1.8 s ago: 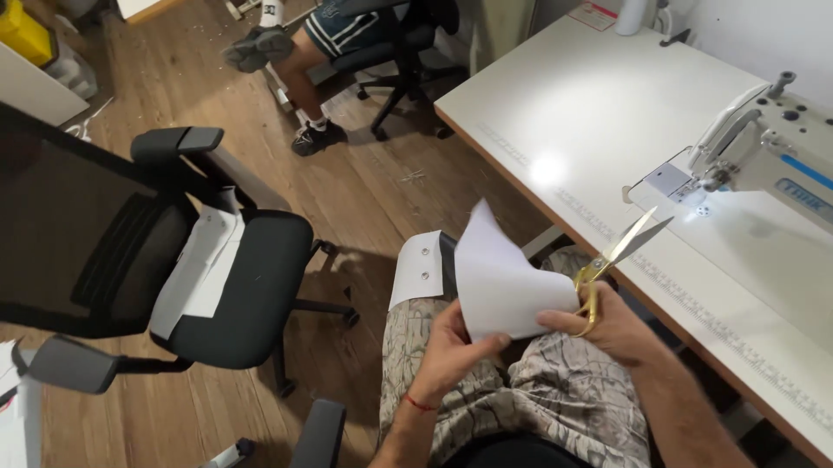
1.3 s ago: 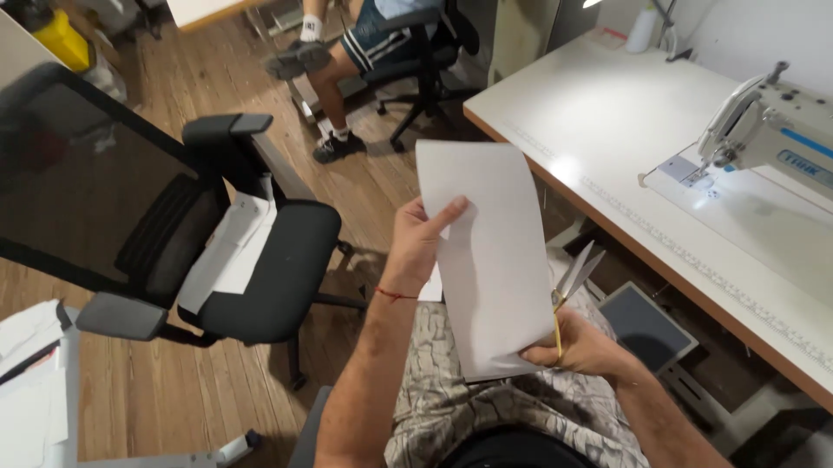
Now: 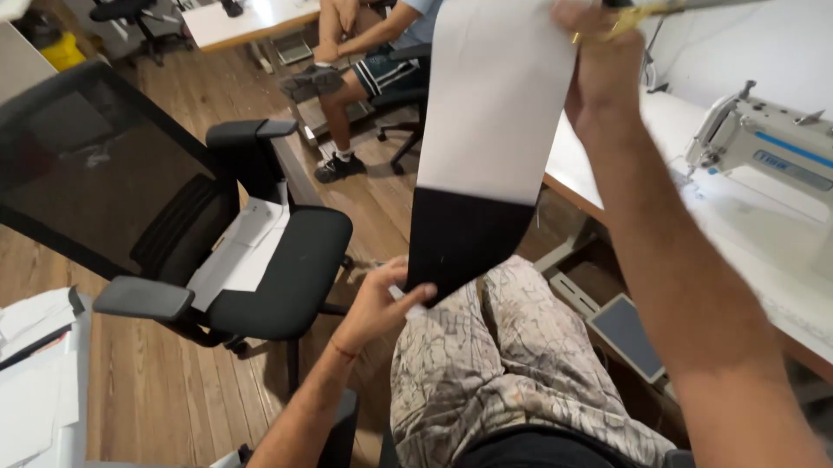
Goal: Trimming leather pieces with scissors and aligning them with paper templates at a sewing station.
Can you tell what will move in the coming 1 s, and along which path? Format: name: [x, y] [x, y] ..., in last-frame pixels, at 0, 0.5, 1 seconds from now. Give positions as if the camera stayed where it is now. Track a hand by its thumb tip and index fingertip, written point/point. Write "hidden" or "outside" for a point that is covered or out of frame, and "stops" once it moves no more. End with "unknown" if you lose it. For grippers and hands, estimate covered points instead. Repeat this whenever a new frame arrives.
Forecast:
gold-handled scissors: [644, 10] [705, 25] [695, 118]
long white and black sewn strip: [471, 227] [509, 246] [509, 264]
left hand: [432, 288]/[440, 271] [453, 322]/[448, 283] [521, 158]/[505, 129]
right hand: [548, 29]/[558, 19] [615, 30]/[611, 18] [608, 122]/[597, 112]

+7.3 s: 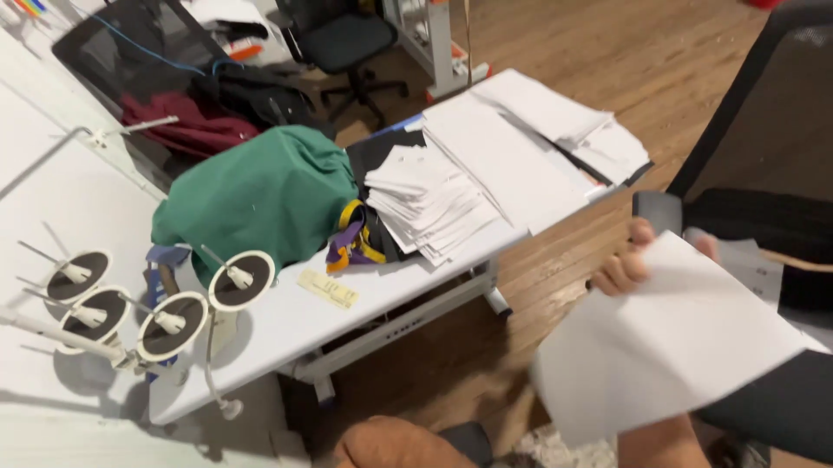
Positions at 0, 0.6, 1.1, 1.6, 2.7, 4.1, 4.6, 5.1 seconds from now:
plain white leather panel: [664, 341] [555, 357] [582, 340] [583, 319] [640, 377] outside hidden outside
white leather piece with two eyelets: [406, 172] [406, 172] [401, 168] [523, 247] [681, 348] hidden hidden hidden
right hand: [704, 244]/[651, 249] [651, 336]/[590, 318] [621, 319]/[613, 313] [614, 296]/[609, 293] [709, 343]/[701, 340] unknown

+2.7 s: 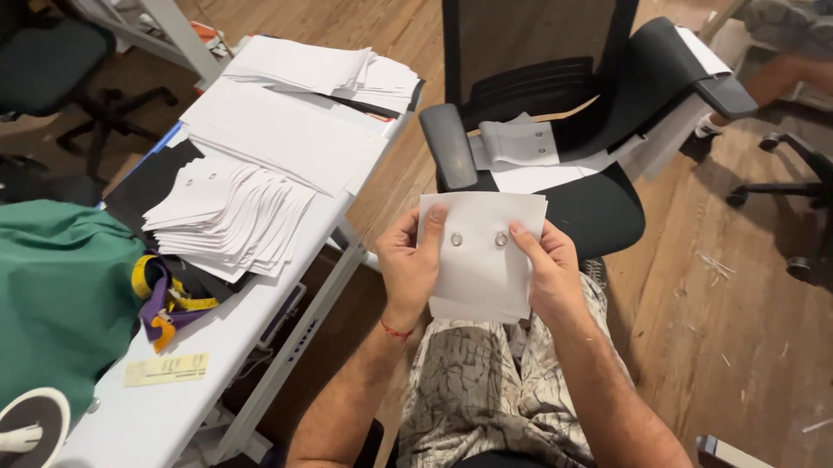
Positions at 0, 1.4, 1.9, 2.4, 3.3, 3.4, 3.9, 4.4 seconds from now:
plain white leather panel: [480, 279] outside outside outside outside outside outside outside
white leather piece with two eyelets: [480, 250] outside outside outside outside outside outside outside
left hand: [440, 207]/[444, 214] outside outside outside outside outside outside outside
right hand: [512, 223]/[507, 223] outside outside outside outside outside outside outside

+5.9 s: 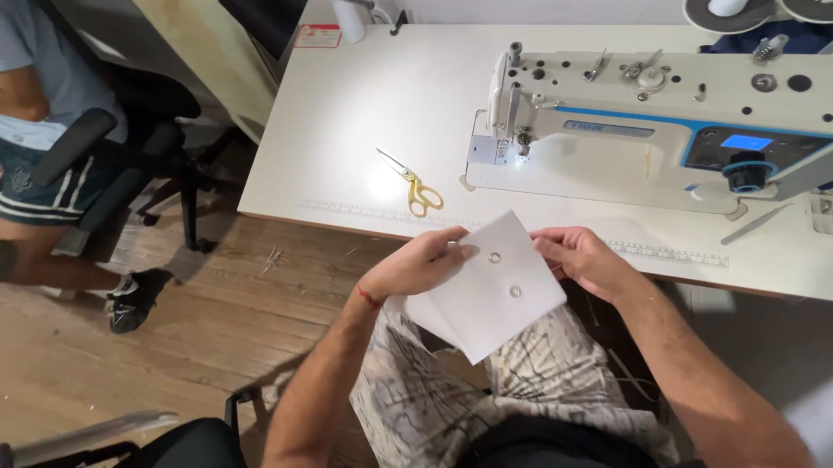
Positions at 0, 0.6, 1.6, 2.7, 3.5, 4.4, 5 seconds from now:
gold-handled scissors: [413, 181] [410, 181] [349, 132] stops
plain white leather panel: [462, 299] [491, 308] [556, 298] [536, 263] [444, 204] [450, 147] [450, 122]
white leather piece with two eyelets: [492, 283] [551, 296] [604, 309] [581, 259] [460, 239] [454, 225] [455, 195]
left hand: [471, 254]/[472, 253] [451, 232]/[445, 209] [490, 195]/[474, 147] [498, 241]/[488, 237] [468, 198]/[463, 170] [469, 209]/[484, 179] [470, 181]/[486, 154]
right hand: [529, 240]/[519, 244] [577, 267]/[563, 259] [639, 297]/[627, 277] [609, 223]/[605, 225] [493, 257]/[491, 268] [479, 250]/[477, 255] [480, 220]/[474, 231]

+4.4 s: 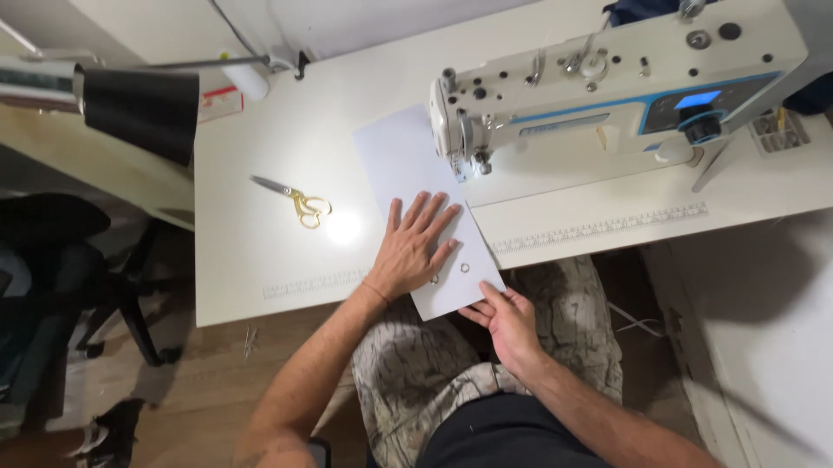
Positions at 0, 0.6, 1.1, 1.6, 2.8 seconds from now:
plain white leather panel: [414, 182] [404, 156] [407, 139] [410, 134] [409, 149]
white leather piece with two eyelets: [446, 260] [436, 229] [437, 217] stops
left hand: [457, 240]/[460, 202] [447, 210]/[451, 176] [448, 200]/[456, 166] stops
right hand: [481, 278]/[480, 282] [473, 249]/[469, 259] [471, 241]/[467, 252] [472, 240]/[468, 251] [506, 248]/[506, 238]

